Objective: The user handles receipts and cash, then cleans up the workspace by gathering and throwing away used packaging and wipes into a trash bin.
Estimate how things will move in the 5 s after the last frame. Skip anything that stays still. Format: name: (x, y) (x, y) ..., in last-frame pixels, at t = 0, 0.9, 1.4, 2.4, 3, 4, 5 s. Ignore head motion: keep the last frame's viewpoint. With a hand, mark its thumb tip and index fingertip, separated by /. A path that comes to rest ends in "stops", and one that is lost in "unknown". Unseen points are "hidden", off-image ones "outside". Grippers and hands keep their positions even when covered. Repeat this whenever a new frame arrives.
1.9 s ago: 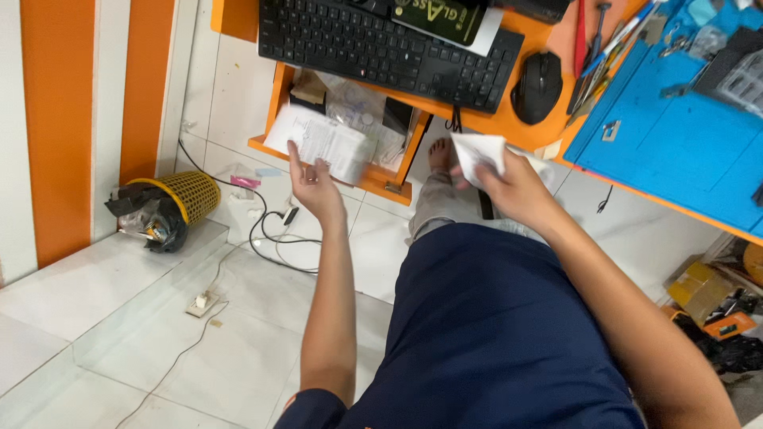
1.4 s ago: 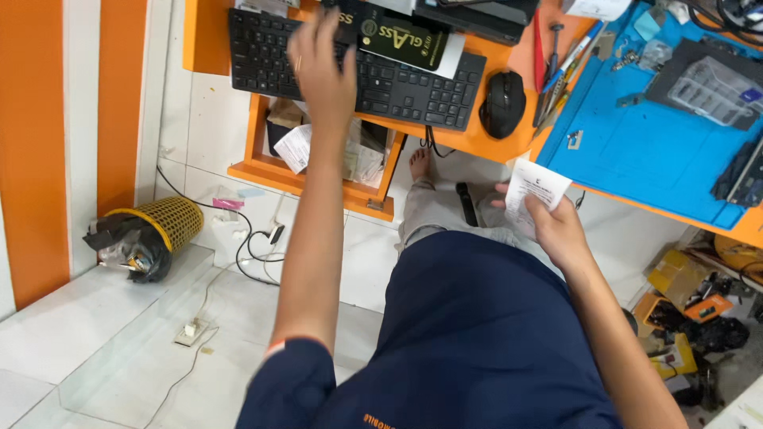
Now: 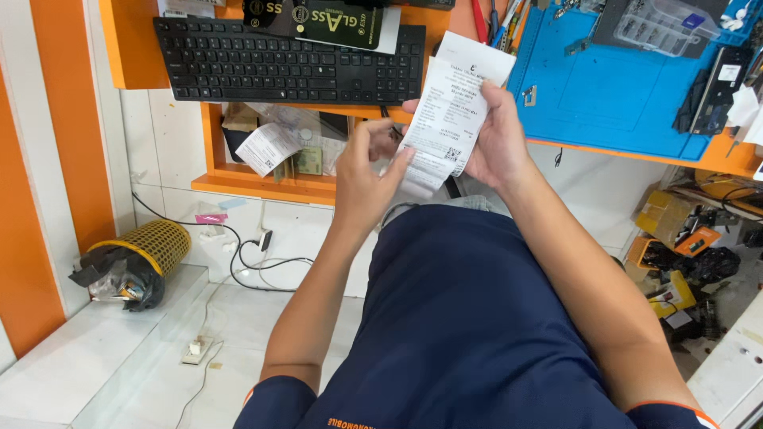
bunch of white printed receipts: (448, 113) (443, 131) (434, 127) (436, 139) (427, 130) (443, 136) (439, 129)
left hand: (411, 155)/(393, 130) (405, 159)/(403, 150) (388, 129)/(388, 136) (388, 138)/(392, 149) (374, 129)/(377, 139) (403, 138)/(404, 147) (400, 133)/(406, 137)
right hand: (484, 88)/(428, 85) (480, 92)/(460, 85) (497, 92)/(461, 88) (479, 99)/(453, 94) (507, 86)/(455, 81) (466, 107)/(457, 94) (499, 85)/(465, 87)

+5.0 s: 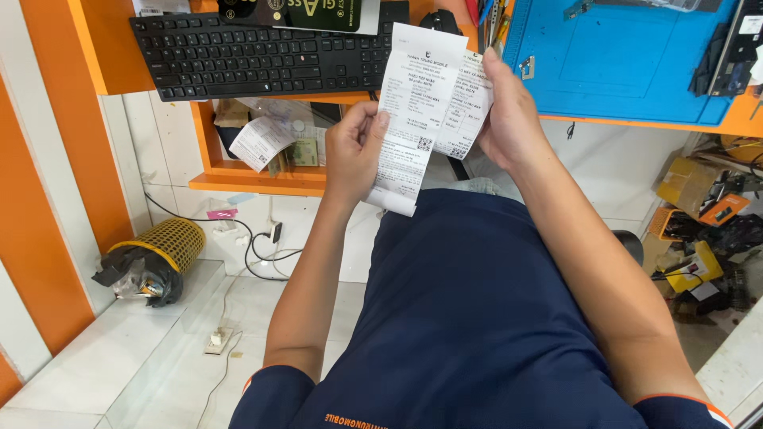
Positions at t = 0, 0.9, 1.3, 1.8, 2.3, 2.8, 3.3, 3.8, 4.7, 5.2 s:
bunch of white printed receipts: (427, 113) (459, 138) (474, 130) (511, 132) (636, 119) (639, 200) (498, 213) (529, 218) (517, 206) (510, 205)
curled white receipt: (260, 142) (260, 142) (260, 142) (260, 142) (260, 142) (260, 142) (260, 142) (248, 146) (221, 146) (234, 165)
rolled white receipt: hidden outside outside outside outside (466, 36) (281, 171) (270, 165) stops
left hand: (385, 121)/(392, 124) (374, 114)/(376, 116) (424, 137)/(431, 138) (490, 129)/(496, 101) outside (439, 73)/(439, 73) (270, 173)/(267, 165) (273, 169)/(273, 156) (196, 150)/(207, 164) (202, 152)/(209, 155)
right hand: (487, 61)/(453, 66) (466, 126)/(468, 112) (493, 106)/(497, 102) (572, 113)/(534, 80) (695, 110)/(639, 82) (637, 249)/(590, 227) (490, 239)/(493, 217) (524, 229)/(530, 216) (508, 218)/(520, 215) (500, 215)/(513, 204)

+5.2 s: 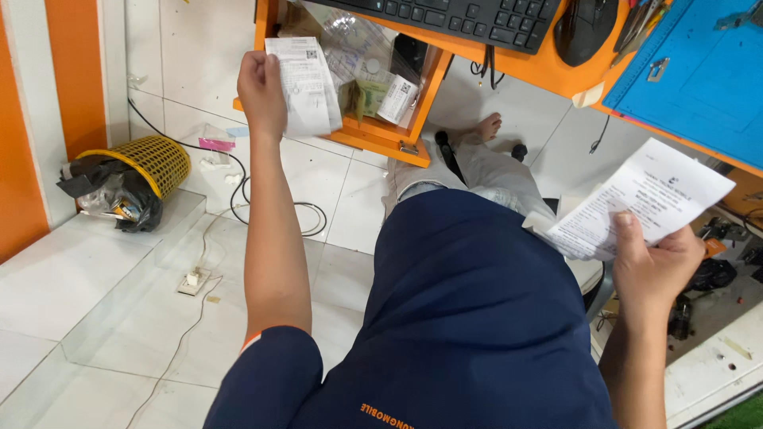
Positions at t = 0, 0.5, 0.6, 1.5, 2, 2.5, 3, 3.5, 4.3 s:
bunch of white printed receipts: (634, 205) (620, 205) (618, 209) (611, 230) (587, 190) (595, 164) (589, 170) (583, 171) (586, 179)
curled white receipt: (303, 86) (304, 19) stops
rolled white receipt: (397, 99) (404, 93) (404, 91) (344, 40) (357, 37) stops
narrow white receipt: hidden hidden hidden (399, 92) (398, 81) (388, 96) (369, 149) (377, 150) (396, 134)
folded green banknotes: (367, 95) (350, 93) (348, 93) (324, 85) (337, 61) stops
left hand: (272, 59)/(278, 65) (393, 127)/(412, 99) (386, 122)/(403, 102) (382, 77)/(396, 61) (387, 101)/(393, 93) (388, 129)/(406, 120) (357, 198)/(367, 192) (363, 207)/(369, 202) (400, 150)/(409, 144)
right hand: (622, 213)/(634, 204) (608, 217)/(617, 212) (606, 221)/(616, 216) (600, 241)/(610, 239) (641, 176)/(616, 175) (645, 147)/(621, 138) (628, 157)/(612, 152) (621, 153)/(602, 152) (623, 167)/(606, 164)

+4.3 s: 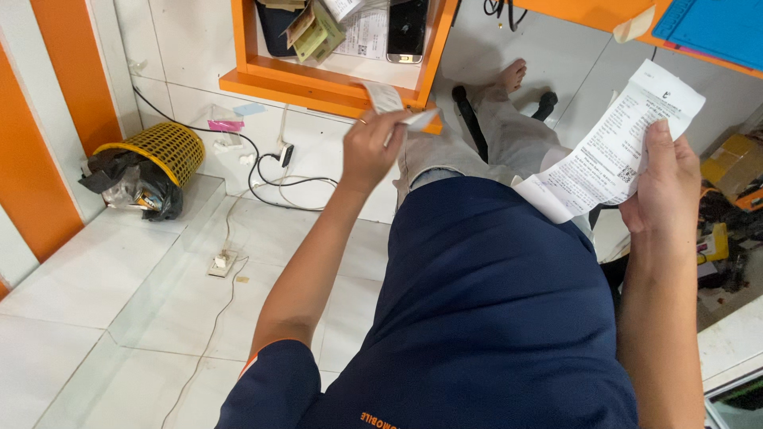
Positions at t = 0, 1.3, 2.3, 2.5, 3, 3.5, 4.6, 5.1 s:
bunch of white printed receipts: (614, 143) (631, 149) (625, 139) (624, 139) (605, 146) (638, 138) outside outside
narrow white receipt: (393, 107) hidden hidden hidden (409, 66) stops
creased white receipt: (365, 33) (364, 73) (358, 71) (360, 69) (364, 60) (387, 17) (455, 43) (455, 43)
left hand: (398, 126)/(407, 119) (371, 51)/(365, 31) (336, 68)/(334, 75) (337, 66)/(335, 72) (351, 16)/(361, 11) (383, 76)/(389, 50) outside unknown
right hand: (661, 127)/(640, 122) (672, 143)/(647, 137) (663, 129)/(646, 112) (663, 130)/(642, 117) (636, 134)/(613, 146) (663, 133)/(636, 133) unknown

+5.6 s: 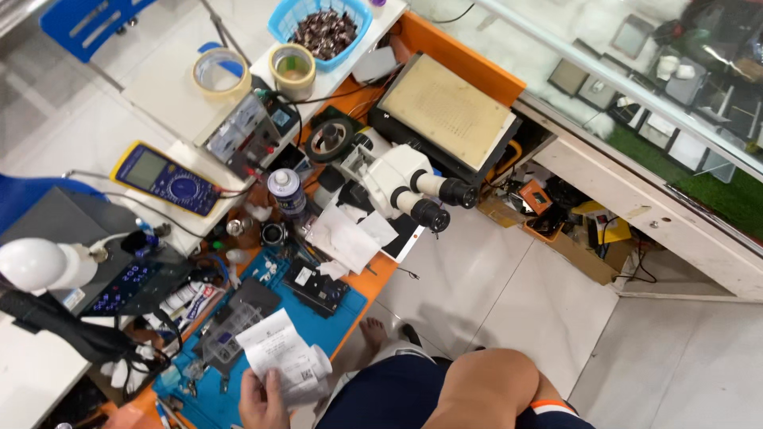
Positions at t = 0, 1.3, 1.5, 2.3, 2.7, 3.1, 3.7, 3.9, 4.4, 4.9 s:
bunch of white printed receipts: (284, 357) (548, 290) (554, 260) (391, 346) (328, 354) (298, 364) (416, 302) (433, 288) (380, 297) (341, 357)
left hand: (273, 378)/(272, 375) (522, 302)/(526, 268) (536, 276)/(527, 248) (380, 347)/(369, 340) (333, 357)/(307, 335) (304, 370)/(298, 366) (383, 336)/(387, 324) (406, 318)/(410, 311) (334, 364)/(335, 346) (208, 406)/(206, 390)

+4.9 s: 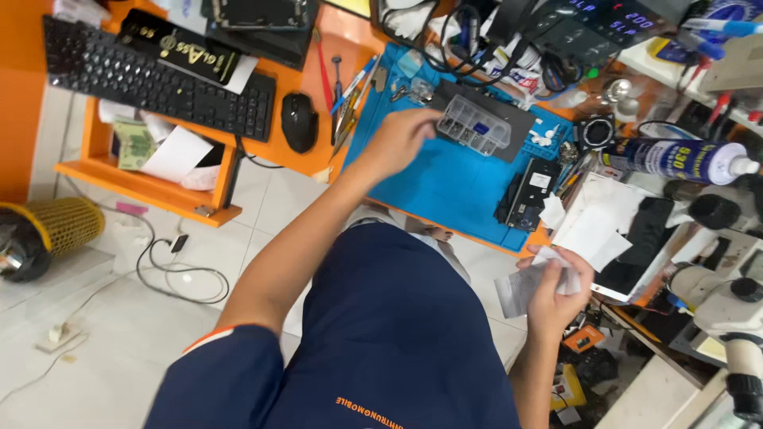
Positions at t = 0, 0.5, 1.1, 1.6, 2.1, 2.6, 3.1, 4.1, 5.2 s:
bunch of white printed receipts: (536, 284) (531, 297) (538, 286) (512, 231) (496, 222) (501, 229) (486, 232) (486, 256) (486, 218)
blue stapler: hidden hidden (425, 65) (379, 145) (431, 200) (449, 200) (460, 213) hidden hidden
clear plastic compartment box: (475, 125) (475, 125) (475, 125) (475, 125) (475, 125) (475, 125) (475, 125) (475, 125) (506, 155)
looped black cable: (447, 42) (447, 42) (408, 58) (432, 74) stops
left hand: (427, 132)/(443, 122) (468, 71)/(468, 71) (403, 79)/(390, 56) (374, 140)/(379, 143) (442, 230)/(454, 199) (458, 229)/(457, 194) (471, 236)/(468, 213) (464, 77)/(445, 44) (500, 176)/(509, 128)
right hand: (553, 263)/(557, 256) (528, 293)/(524, 281) (528, 278)/(519, 267) (512, 232)/(503, 215) (480, 214)/(481, 214) (485, 221)/(486, 221) (476, 228)/(485, 211) (476, 256)/(480, 246) (526, 185)/(531, 182)

